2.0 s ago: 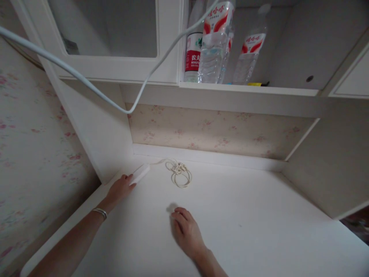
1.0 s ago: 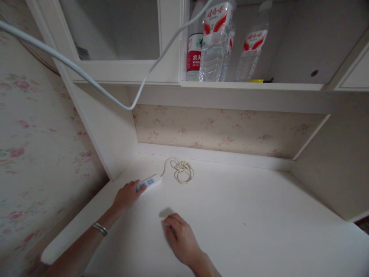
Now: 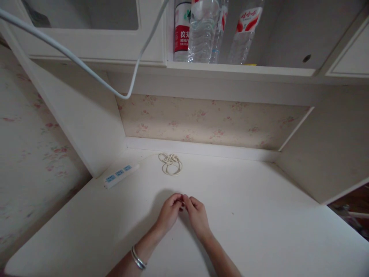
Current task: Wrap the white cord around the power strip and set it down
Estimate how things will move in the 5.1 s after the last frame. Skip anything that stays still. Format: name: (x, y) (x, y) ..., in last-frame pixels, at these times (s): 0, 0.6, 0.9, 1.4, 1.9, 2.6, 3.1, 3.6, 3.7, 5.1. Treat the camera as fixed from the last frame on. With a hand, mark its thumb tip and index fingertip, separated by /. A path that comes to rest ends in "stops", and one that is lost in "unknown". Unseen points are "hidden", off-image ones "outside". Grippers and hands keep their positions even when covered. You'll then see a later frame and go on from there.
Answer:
left hand: (180, 202)/(184, 200) (187, 203)/(189, 205) stops

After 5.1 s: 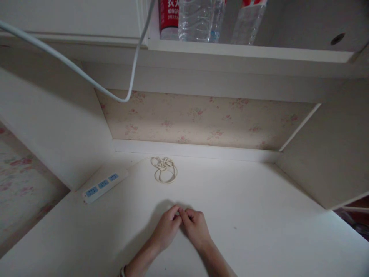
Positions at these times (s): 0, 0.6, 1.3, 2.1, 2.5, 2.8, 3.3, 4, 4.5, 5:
left hand: (180, 218)/(183, 219) (181, 218)/(185, 220) (185, 218)/(187, 222) (182, 223)/(185, 227) (184, 219)/(186, 222) (182, 219)/(186, 220) (180, 223)/(183, 226) (174, 216)/(180, 218) (157, 203)/(161, 202) (155, 202)/(159, 201)
right hand: (181, 208)/(185, 226) (181, 211)/(185, 228) (183, 212)/(188, 231) (183, 217)/(188, 235) (184, 212)/(188, 231) (182, 210)/(187, 228) (180, 216)/(185, 237) (175, 212)/(179, 228) (170, 179)/(171, 177) (169, 168)/(170, 174)

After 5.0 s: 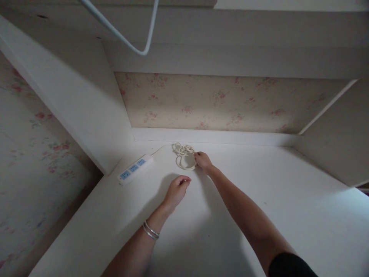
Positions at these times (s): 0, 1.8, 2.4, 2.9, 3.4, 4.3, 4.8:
white power cord: (185, 155) (187, 176) (187, 178) (191, 180) (193, 180) (191, 184) (192, 186)
left hand: (190, 182)/(191, 181) (193, 186)/(182, 169) (194, 183)/(182, 169) (190, 181)/(187, 177) (191, 181)/(192, 170) (189, 180)/(189, 172) (188, 179)/(190, 174)

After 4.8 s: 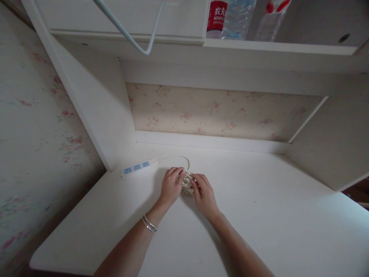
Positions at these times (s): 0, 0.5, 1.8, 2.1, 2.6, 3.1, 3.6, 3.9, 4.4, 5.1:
right hand: (194, 182)/(189, 177) (200, 176)/(196, 176) (195, 184)/(192, 181) (192, 183)/(192, 181) (193, 183)/(188, 177) (191, 186)/(187, 181) (193, 183)/(189, 181) (194, 180)/(191, 181) (204, 173)/(201, 176) (205, 173)/(202, 171)

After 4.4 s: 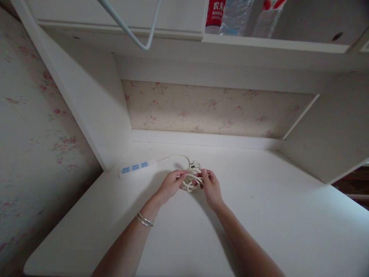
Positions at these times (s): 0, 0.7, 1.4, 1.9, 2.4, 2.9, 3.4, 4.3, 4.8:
left hand: (188, 174)/(189, 173) (186, 172)/(188, 175) (188, 181)/(192, 177) (193, 182)/(194, 176) (191, 179)/(192, 176) (190, 181)/(196, 180) (192, 181)/(199, 176) (193, 184)/(197, 183) (196, 190)/(196, 193)
right hand: (203, 171)/(200, 173) (204, 171)/(201, 169) (208, 170)/(209, 168) (200, 176)/(201, 168) (196, 177)/(194, 175) (194, 180)/(192, 179) (200, 175)/(197, 173) (202, 174)/(198, 175) (205, 171)/(200, 173)

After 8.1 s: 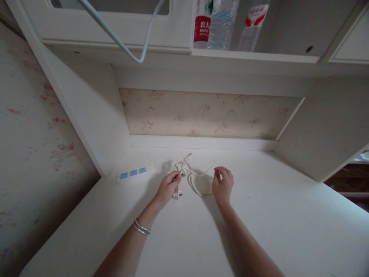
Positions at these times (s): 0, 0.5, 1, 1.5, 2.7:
white power cord: (189, 172) (192, 178) (189, 179) (188, 181) (189, 183)
left hand: (182, 175)/(184, 176) (188, 181)/(190, 177) (184, 179)/(186, 175) (185, 179)/(187, 176) (181, 178)/(184, 175)
right hand: (216, 173)/(214, 170) (203, 178)/(201, 180) (190, 184)/(190, 189) (194, 184)/(194, 182) (191, 184)/(193, 184)

